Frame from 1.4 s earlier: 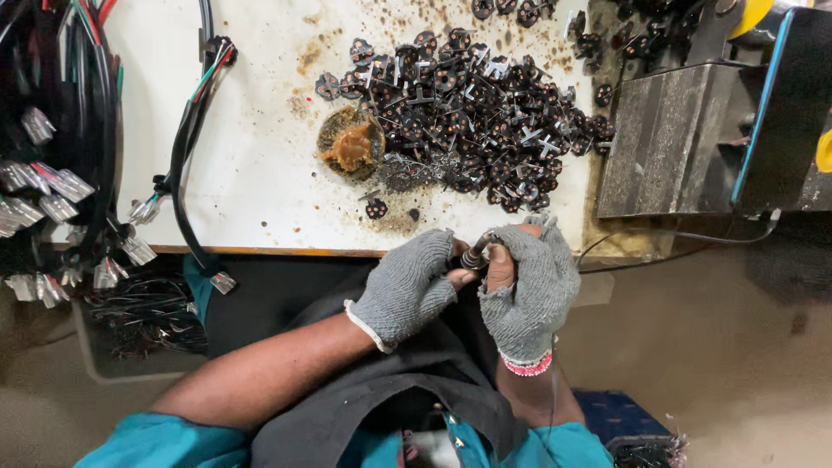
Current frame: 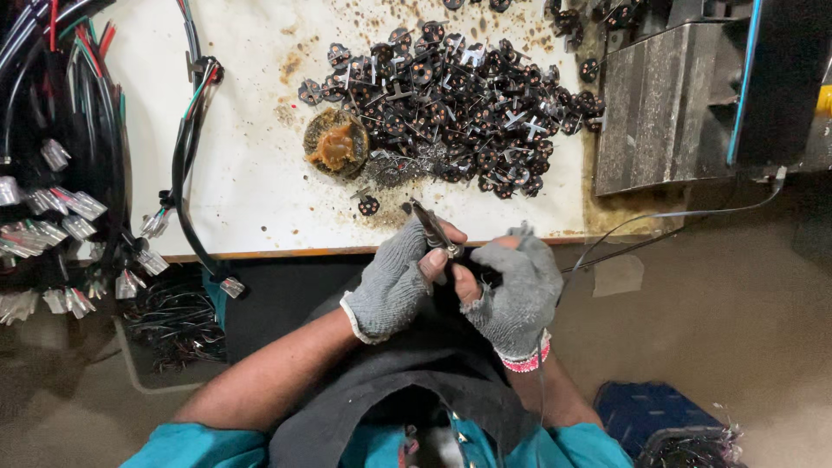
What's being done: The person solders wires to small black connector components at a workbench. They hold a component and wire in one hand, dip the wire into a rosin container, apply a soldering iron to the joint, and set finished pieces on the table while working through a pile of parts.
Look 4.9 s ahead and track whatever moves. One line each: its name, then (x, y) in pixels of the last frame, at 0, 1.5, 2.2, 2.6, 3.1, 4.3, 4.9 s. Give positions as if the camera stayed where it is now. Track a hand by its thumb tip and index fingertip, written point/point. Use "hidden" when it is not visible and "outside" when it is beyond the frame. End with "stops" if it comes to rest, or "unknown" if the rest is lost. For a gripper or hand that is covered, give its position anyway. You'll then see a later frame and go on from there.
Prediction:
soldering iron with blue handle: (452, 251) (458, 253) (454, 247) (429, 235) (450, 252) (468, 287) (421, 257)
thin metal solder stick: (428, 227) (455, 225) (444, 214) (406, 195) (443, 218) hidden (389, 244)
left hand: (445, 258)/(455, 237) (460, 278)/(448, 255) (454, 262)/(447, 243) (434, 247)/(441, 233) (449, 258)/(448, 241) (476, 314)/(461, 277) (419, 265)/(426, 233)
right hand: (455, 263)/(477, 255) (472, 272)/(483, 251) (462, 256)/(482, 247) (464, 296)/(480, 303) (511, 363)/(525, 335) (448, 298)/(466, 261) (505, 295)/(526, 280)

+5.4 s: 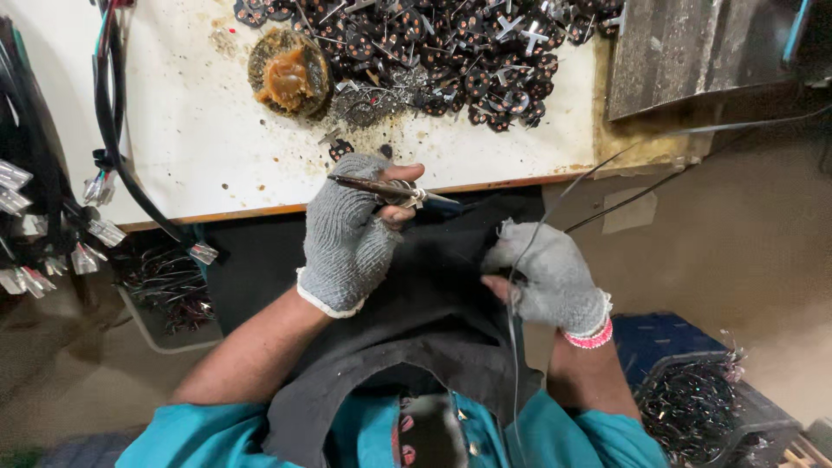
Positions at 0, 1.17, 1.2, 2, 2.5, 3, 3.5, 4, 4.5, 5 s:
soldering iron with blue handle: (411, 196) (458, 223) (458, 223) (439, 201) (434, 188) (429, 182) (428, 186) (428, 189) (422, 176) (420, 118)
thin metal solder stick: (374, 186) hidden hidden (429, 171) (420, 160) (413, 154) (413, 160) (413, 160) (404, 150) (392, 90)
left hand: (410, 205)/(416, 170) (437, 256)/(442, 221) (435, 256)/(441, 220) (428, 249)/(421, 205) (425, 222)/(415, 194) (419, 201)/(411, 202) (418, 199)/(408, 202) (421, 197)/(409, 199) (413, 186)/(401, 187) (397, 151)/(383, 121)
right hand: (486, 284)/(494, 267) (438, 234)/(450, 208) (439, 233)/(453, 209) (433, 224)/(450, 201) (432, 209)/(444, 182) (429, 204)/(439, 181) (426, 207)/(437, 184) (429, 208)/(441, 185) (425, 198)/(432, 175) (420, 145)/(422, 105)

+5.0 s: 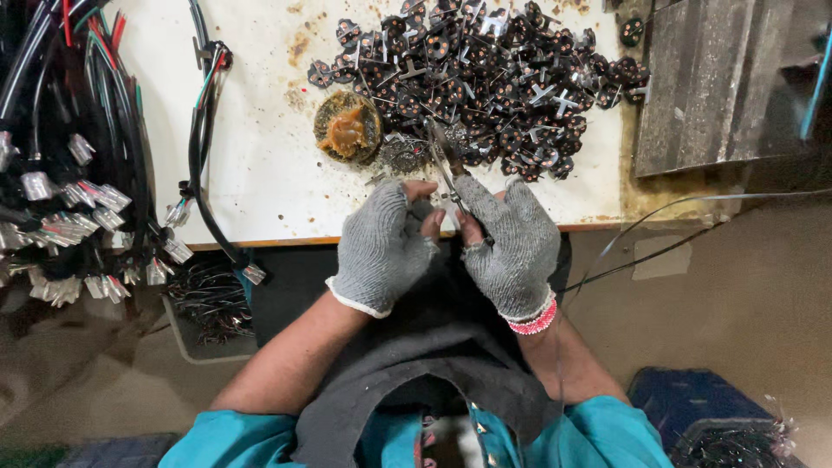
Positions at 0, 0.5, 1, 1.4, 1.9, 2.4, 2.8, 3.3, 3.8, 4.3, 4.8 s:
soldering iron with blue handle: (463, 190) (459, 184) (460, 180) (457, 177) (454, 172) (450, 179) (454, 196) (485, 189) (483, 181) (474, 161) (468, 140)
thin metal solder stick: (441, 165) (436, 159) (436, 155) (437, 155) (432, 167) (421, 175) (358, 179) (326, 205) (270, 199) (246, 162) (219, 123)
left hand: (440, 215)/(430, 190) (439, 195)/(433, 184) (435, 192)/(432, 182) (436, 191)/(432, 182) (431, 185)/(427, 183) (430, 184)/(420, 194) (369, 182)/(372, 182) (318, 236)/(327, 224) (280, 208)/(284, 187) (278, 167)/(276, 160) (242, 124)/(242, 111)
right hand: (461, 211)/(466, 181) (453, 200)/(463, 171) (459, 198)/(463, 168) (461, 200)/(466, 169) (462, 203)/(460, 178) (447, 206)/(472, 172) (455, 217)/(469, 185) (483, 204)/(497, 179) (479, 196)/(493, 175) (470, 171)/(483, 144) (467, 157)/(476, 132)

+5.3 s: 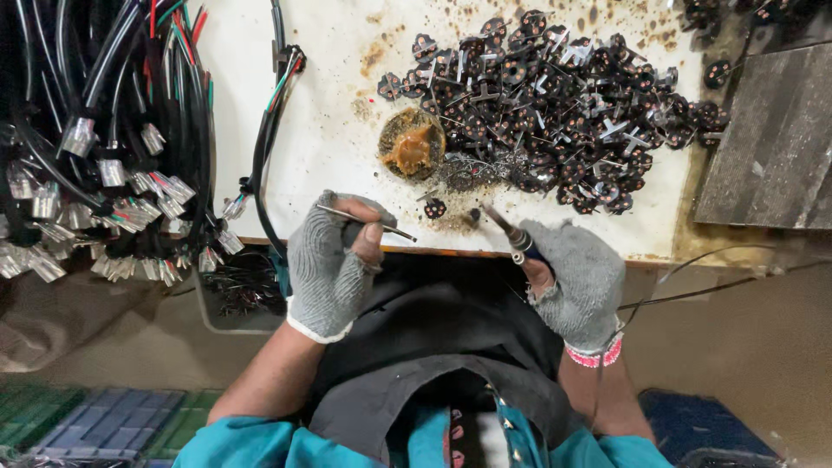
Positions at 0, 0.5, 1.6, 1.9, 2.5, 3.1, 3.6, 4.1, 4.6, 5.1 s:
soldering iron with blue handle: (519, 239) (482, 256) (479, 248) (478, 252) (479, 256) (486, 264) (506, 267) (510, 275) stops
thin metal solder stick: (367, 222) (374, 209) (386, 236) (381, 229) (384, 236) (403, 247) (420, 242) (427, 250) stops
left hand: (374, 225)/(367, 217) (386, 215)/(379, 205) (392, 232)/(390, 227) (392, 223)/(387, 222) (395, 231)/(392, 230) (412, 248)/(411, 240) (427, 237)/(430, 231) (434, 247)/(431, 242) stops
right hand: (522, 257)/(527, 230) (495, 271)/(494, 248) (492, 262)/(491, 241) (492, 266)/(490, 245) (491, 270)/(489, 249) (500, 280)/(498, 256) (521, 283)/(516, 263) (519, 293)/(516, 270) stops

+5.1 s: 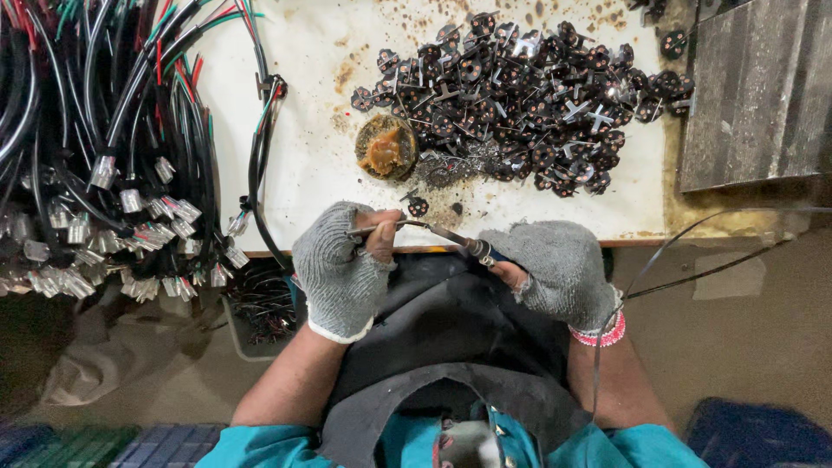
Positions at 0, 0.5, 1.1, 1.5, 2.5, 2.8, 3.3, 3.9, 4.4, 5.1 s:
soldering iron with blue handle: (478, 248) (477, 250) (477, 251) (476, 251) (474, 245) (473, 243) (474, 238) (510, 208) (477, 225) (483, 228)
thin metal solder stick: (386, 226) (384, 227) (381, 232) (380, 235) (335, 228) (310, 266) (319, 246) (340, 247) (357, 203) (366, 186)
left hand: (390, 220)/(391, 214) (389, 220)/(387, 217) (389, 229)/(385, 219) (391, 235)/(381, 223) (329, 233)/(331, 214) (322, 238)/(326, 228) (331, 227)/(326, 223) (363, 232)/(351, 222) (388, 247)/(389, 227) (412, 226)/(406, 200)
right hand: (490, 268)/(487, 241) (490, 269)/(485, 242) (490, 268)/(487, 245) (490, 271)/(488, 245) (484, 260)/(481, 237) (482, 260)/(479, 236) (483, 255)/(480, 232) (511, 229)/(533, 192) (484, 245)/(495, 213) (490, 246)/(497, 215)

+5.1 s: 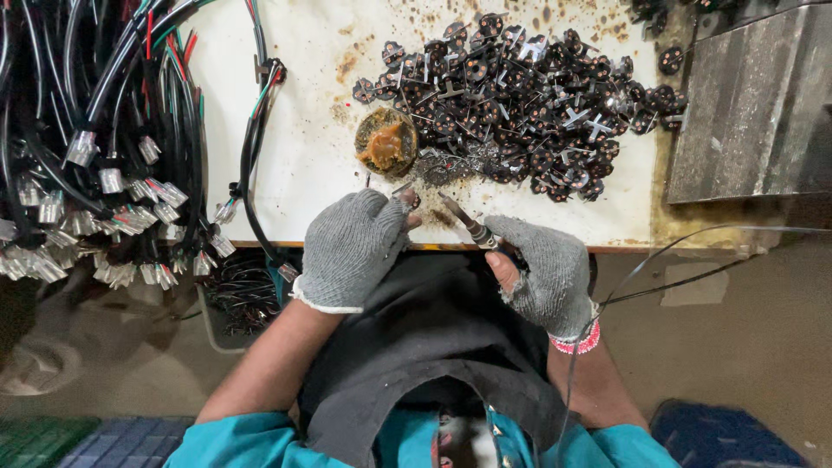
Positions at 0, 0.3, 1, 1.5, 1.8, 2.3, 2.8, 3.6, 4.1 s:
soldering iron with blue handle: (481, 234) (480, 233) (465, 239) (456, 235) (456, 236) (459, 232) (461, 235) (449, 241) (451, 243)
thin metal solder stick: (367, 186) (356, 184) (345, 221) (344, 227) (344, 230) (359, 231) (368, 224) (363, 200) (364, 202)
small round black connector: (410, 199) (399, 209) (379, 207) (395, 219) (373, 201) (401, 225) (411, 224) (403, 223) (401, 220)
left hand: (410, 228)/(406, 202) (401, 221)/(400, 202) (390, 217)/(377, 206) (401, 226)/(390, 220) (383, 208)/(368, 208) (384, 232)/(382, 217) (389, 229)/(390, 215) (395, 226)/(380, 224) (398, 221)/(377, 227)
right hand: (488, 252)/(496, 222) (485, 250)/(491, 223) (477, 251)/(477, 229) (466, 252)/(468, 232) (463, 255)/(467, 233) (470, 248)/(470, 223) (472, 250)/(469, 225) (462, 258)/(462, 236) (459, 262)/(460, 244)

